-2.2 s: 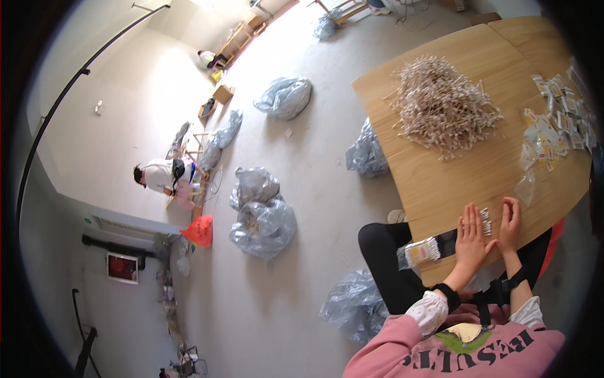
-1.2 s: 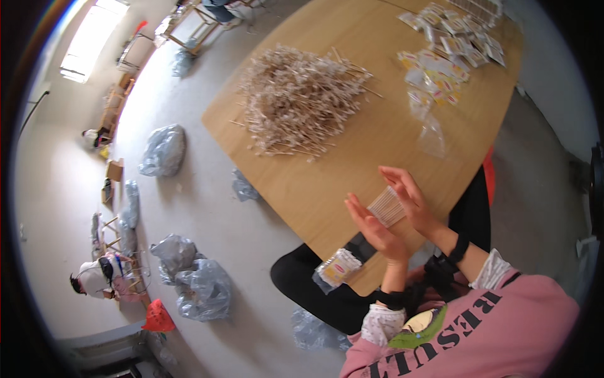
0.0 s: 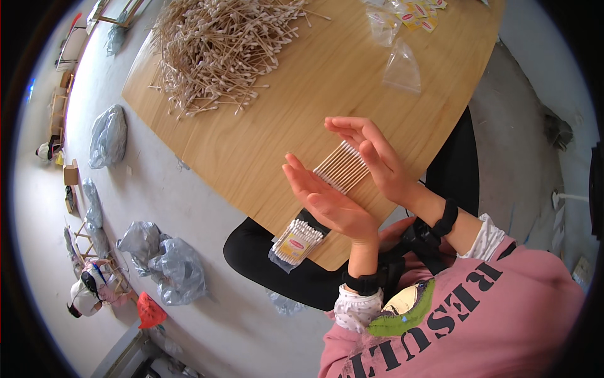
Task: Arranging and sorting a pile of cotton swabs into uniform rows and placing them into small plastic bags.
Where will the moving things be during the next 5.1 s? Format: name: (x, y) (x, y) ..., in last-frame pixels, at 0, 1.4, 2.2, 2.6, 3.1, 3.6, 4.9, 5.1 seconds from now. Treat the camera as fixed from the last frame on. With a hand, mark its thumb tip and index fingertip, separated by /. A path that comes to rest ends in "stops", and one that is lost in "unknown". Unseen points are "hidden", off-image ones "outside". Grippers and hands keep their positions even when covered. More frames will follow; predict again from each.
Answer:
left hand: (304, 198)/(286, 165) (383, 177)/(325, 157) unknown
right hand: (365, 144)/(334, 121) (376, 157)/(375, 165) (375, 155)/(371, 163) (371, 152)/(368, 158) (369, 150)/(366, 158) (367, 149)/(365, 157) (358, 140)/(353, 146) (357, 138)/(353, 145)

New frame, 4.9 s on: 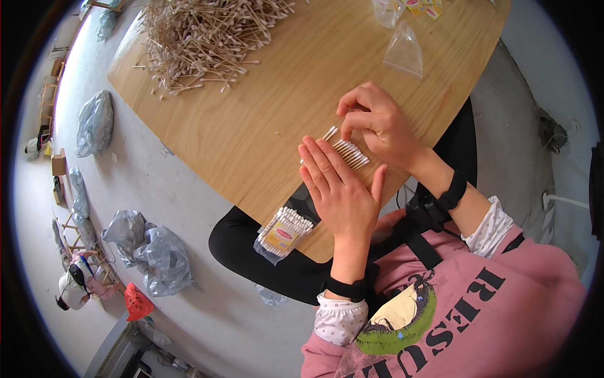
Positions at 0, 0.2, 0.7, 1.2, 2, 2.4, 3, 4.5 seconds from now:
row of cotton swabs: (343, 156) (344, 156) (346, 156) (344, 158) (343, 157) (331, 170) (342, 163) (339, 167)
single wooden cotton swab: (328, 133) (327, 135) (314, 122) (329, 97) (329, 97) (329, 97) (330, 95) hidden
single wooden cotton swab: hidden hidden hidden hidden (363, 139) (496, 86) hidden hidden
right hand: (353, 123)/(348, 130) (353, 122)/(348, 128) (331, 108)/(335, 104) (359, 147)/(359, 140) (384, 130)/(384, 122) (511, 100)/(511, 97) (356, 89)/(351, 85) (360, 142)/(332, 126)

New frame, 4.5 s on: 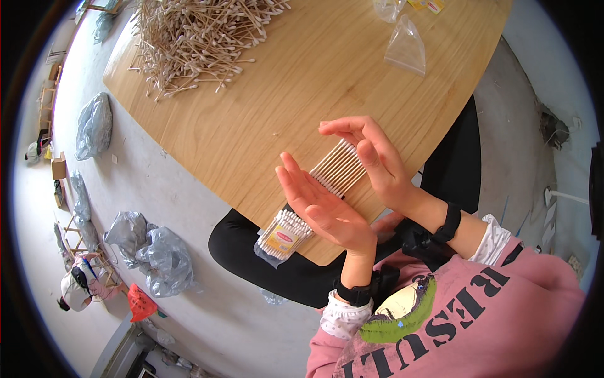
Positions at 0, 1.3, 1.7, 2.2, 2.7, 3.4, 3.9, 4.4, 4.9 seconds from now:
row of cotton swabs: (340, 169) (342, 155) stops
left hand: (299, 212)/(277, 167) (391, 175)/(318, 149) unknown
right hand: (361, 143)/(331, 127) (387, 135)/(382, 143) (377, 150)/(373, 160) (374, 149)/(372, 157) (368, 140)/(369, 150) (378, 149)/(375, 159) (366, 141)/(366, 150) (367, 137)/(361, 145) (364, 134)/(358, 140)

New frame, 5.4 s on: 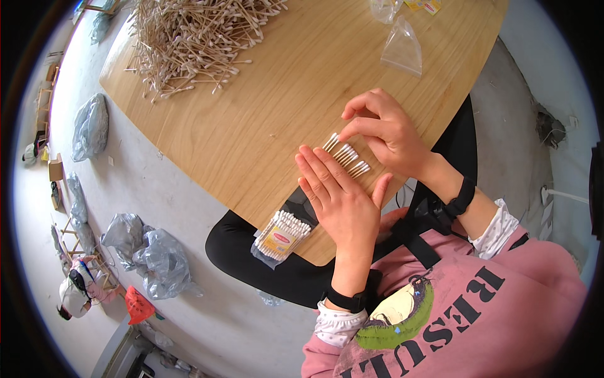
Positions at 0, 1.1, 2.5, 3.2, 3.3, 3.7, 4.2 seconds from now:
row of cotton swabs: (343, 158) (320, 180) hidden hidden hidden hidden hidden
small labeled plastic bag of cotton swabs: (280, 237) (280, 237) (286, 229) (287, 228) (288, 228) (266, 245) (260, 264)
right hand: (358, 133)/(350, 138) (300, 160)/(274, 134) (276, 203)/(250, 188) (254, 232)/(231, 206) (273, 193)/(253, 170) (267, 257)/(246, 209) (297, 209)/(276, 190)

